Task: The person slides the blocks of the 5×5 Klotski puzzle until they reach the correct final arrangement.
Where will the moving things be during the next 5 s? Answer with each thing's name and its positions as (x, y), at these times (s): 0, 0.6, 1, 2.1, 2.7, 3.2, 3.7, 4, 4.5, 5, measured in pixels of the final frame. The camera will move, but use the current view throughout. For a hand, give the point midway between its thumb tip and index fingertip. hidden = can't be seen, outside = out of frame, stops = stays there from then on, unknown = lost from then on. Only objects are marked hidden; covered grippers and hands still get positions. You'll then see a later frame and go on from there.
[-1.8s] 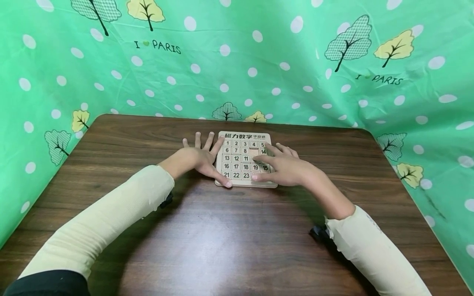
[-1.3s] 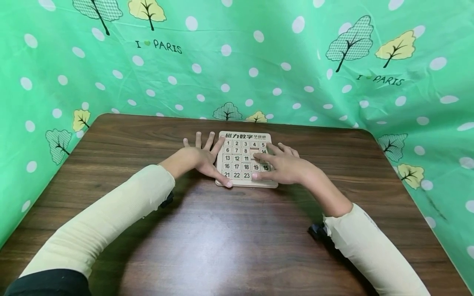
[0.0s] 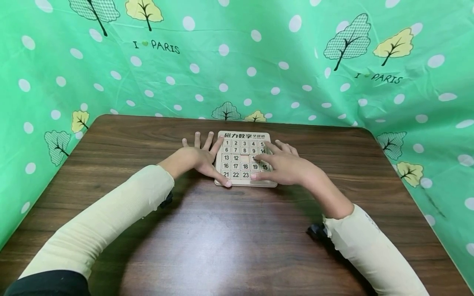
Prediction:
wooden tile number 9: (254, 150) (254, 150) hidden hidden hidden hidden hidden hidden (254, 151) (245, 151)
wooden tile number 12: (236, 158) (245, 158) hidden hidden (245, 158) stops
right hand: (258, 168) (252, 169) (241, 167) (235, 161) (244, 161) unknown

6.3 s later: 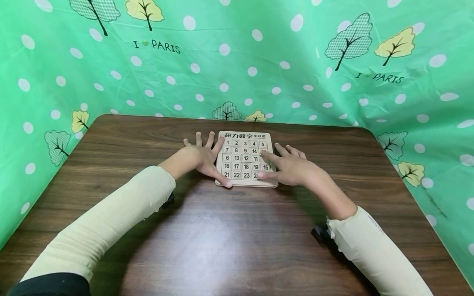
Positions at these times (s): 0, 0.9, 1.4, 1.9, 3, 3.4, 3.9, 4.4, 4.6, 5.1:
wooden tile number 10: (264, 153) (254, 153) (254, 153) (254, 153) (254, 153) (254, 153) (254, 153) (254, 153) (254, 153) (259, 154)
wooden tile number 11: (256, 159) (262, 158) stops

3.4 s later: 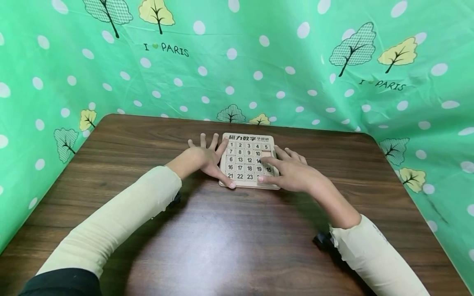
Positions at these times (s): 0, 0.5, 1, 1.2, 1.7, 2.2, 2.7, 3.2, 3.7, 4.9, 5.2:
right hand: (267, 169) (269, 167) (271, 171) (268, 168) (268, 163) (257, 161) (265, 162) (249, 162) (244, 160) (239, 160) (252, 167)

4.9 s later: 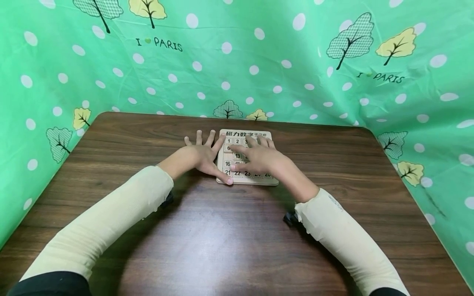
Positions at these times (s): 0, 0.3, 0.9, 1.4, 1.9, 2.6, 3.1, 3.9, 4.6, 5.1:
wooden tile number 13: (238, 155) (238, 155) (228, 156) stops
right hand: (237, 156) (249, 164) (238, 167) (251, 168) (258, 167) (257, 167) (269, 166) (271, 170) (270, 176) (263, 175)

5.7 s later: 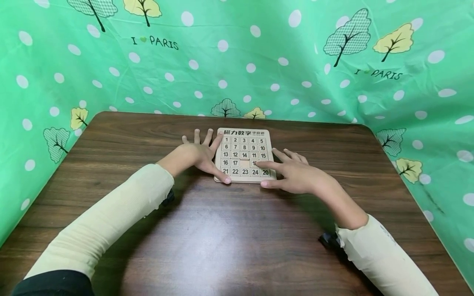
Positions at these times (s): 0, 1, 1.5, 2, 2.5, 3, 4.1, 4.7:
wooden tile number 16: (226, 163) (226, 163) (226, 163) (236, 162) stops
wooden tile number 17: (235, 163) (245, 163) hidden hidden hidden (246, 164) stops
right hand: (266, 174) (255, 173) (234, 175) (244, 172) (234, 169) (246, 167) (249, 166) (262, 164)

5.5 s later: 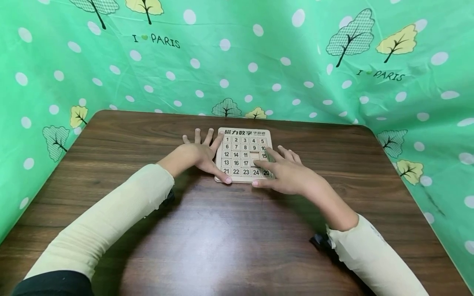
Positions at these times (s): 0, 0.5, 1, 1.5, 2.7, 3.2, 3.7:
wooden tile number 16: (236, 163) (236, 163) (236, 163) (237, 163) hidden (246, 164) (246, 163)
wooden tile number 17: (246, 164) (247, 163) (256, 164) hidden hidden hidden hidden
right hand: (260, 172) (253, 171) (265, 174) (245, 175) (248, 174) (245, 167) (250, 174)

